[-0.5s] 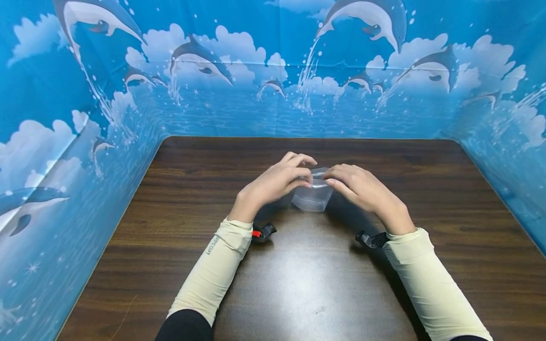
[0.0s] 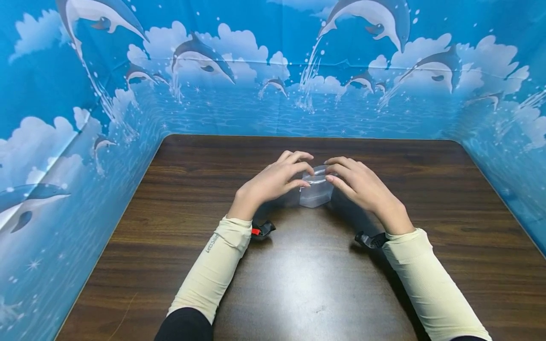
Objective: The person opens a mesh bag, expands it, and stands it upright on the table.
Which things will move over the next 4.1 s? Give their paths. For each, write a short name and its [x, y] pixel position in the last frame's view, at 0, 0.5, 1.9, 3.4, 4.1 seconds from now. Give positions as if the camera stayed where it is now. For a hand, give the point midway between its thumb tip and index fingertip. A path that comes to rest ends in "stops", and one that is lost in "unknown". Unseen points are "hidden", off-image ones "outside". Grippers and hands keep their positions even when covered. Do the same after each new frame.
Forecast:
translucent white mesh drawstring bag: [317, 189] [317, 187] [319, 198] [319, 183] [321, 168]
left hand: [304, 182] [304, 180] [305, 175] [308, 175] [291, 176]
right hand: [320, 176] [321, 177] [321, 176] [322, 177] [335, 167]

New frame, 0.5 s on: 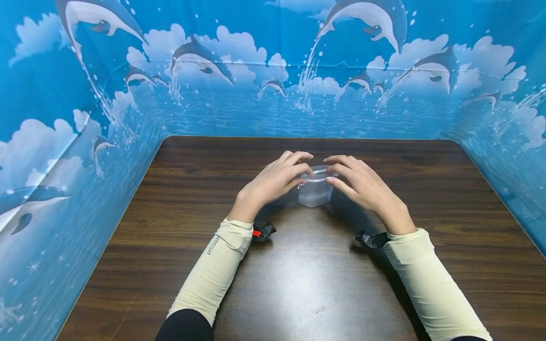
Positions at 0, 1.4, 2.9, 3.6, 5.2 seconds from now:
translucent white mesh drawstring bag: [316, 188] [317, 199] [317, 184] [320, 168] [323, 161]
left hand: [303, 181] [304, 176] [307, 175] [290, 177] [296, 167]
right hand: [320, 177] [320, 176] [320, 178] [333, 168] [337, 166]

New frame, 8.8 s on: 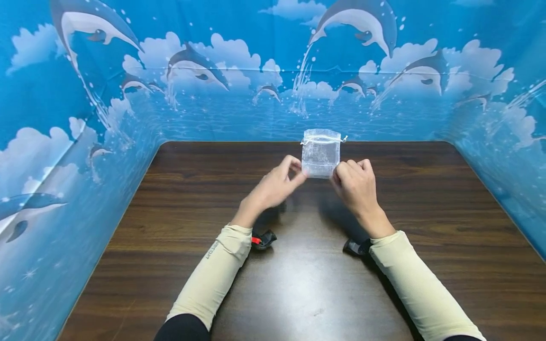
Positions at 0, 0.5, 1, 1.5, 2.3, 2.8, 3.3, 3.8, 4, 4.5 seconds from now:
translucent white mesh drawstring bag: [321, 154] [300, 174] [300, 172] [300, 173] [302, 184] [309, 172] [304, 164] [320, 144] [327, 140] [321, 142]
left hand: [297, 167] [281, 155] [286, 166] [289, 164] [291, 175] [290, 161] [280, 151] [306, 179] [295, 170] [295, 171]
right hand: [333, 173] [312, 189] [325, 190] [327, 188] [327, 183] [321, 177] [322, 178] [341, 168] stops

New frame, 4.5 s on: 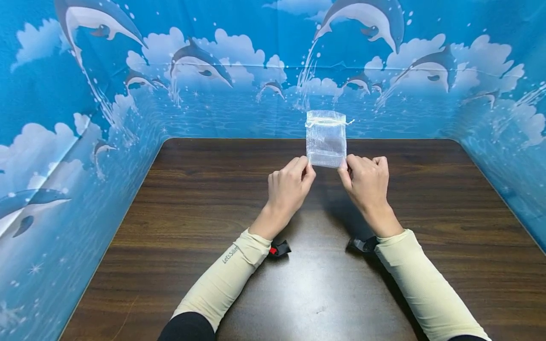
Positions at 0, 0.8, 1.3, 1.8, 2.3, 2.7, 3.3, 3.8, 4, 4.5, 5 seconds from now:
translucent white mesh drawstring bag: [326, 139] [307, 166] [301, 172] [303, 174] [303, 179] [305, 178] [302, 180] [302, 178] [302, 178] [305, 209] [307, 203]
left hand: [299, 169] [285, 149] [291, 163] [295, 165] [295, 169] [296, 173] [295, 174] [294, 171] [294, 170] [287, 184] [285, 183]
right hand: [341, 165] [328, 176] [331, 183] [332, 183] [333, 184] [333, 183] [332, 184] [333, 184] [332, 183] [329, 187] [327, 211]

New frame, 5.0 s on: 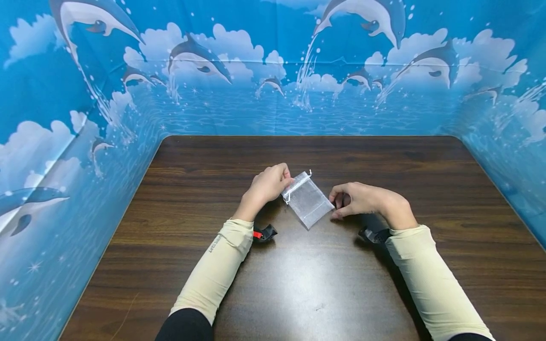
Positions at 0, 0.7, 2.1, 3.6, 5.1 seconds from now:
translucent white mesh drawstring bag: [307, 201] [310, 184] [325, 148] [315, 150] [323, 152]
left hand: [285, 181] [281, 168] [298, 166] [302, 162] [287, 137]
right hand: [326, 208] [321, 194] [333, 163] [331, 170] [344, 168]

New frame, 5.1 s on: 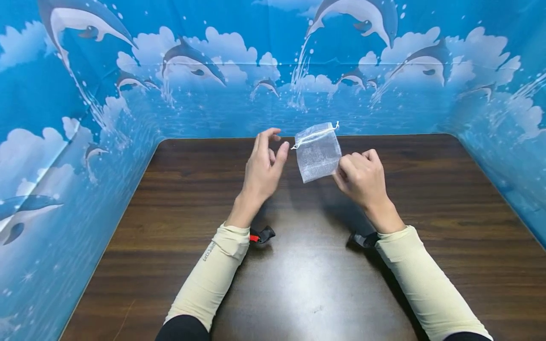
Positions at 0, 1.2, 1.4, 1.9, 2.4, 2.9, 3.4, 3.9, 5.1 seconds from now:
translucent white mesh drawstring bag: [318, 152] [306, 173] [305, 174] [304, 173] [306, 176] [307, 167] [307, 164] [299, 165] [298, 179]
left hand: [282, 139] [289, 165] [289, 165] [291, 162] [289, 164] [284, 153] stops
right hand: [339, 169] [336, 194] [335, 194] [333, 194] [327, 193] [313, 186] [316, 183] [326, 184] [324, 181]

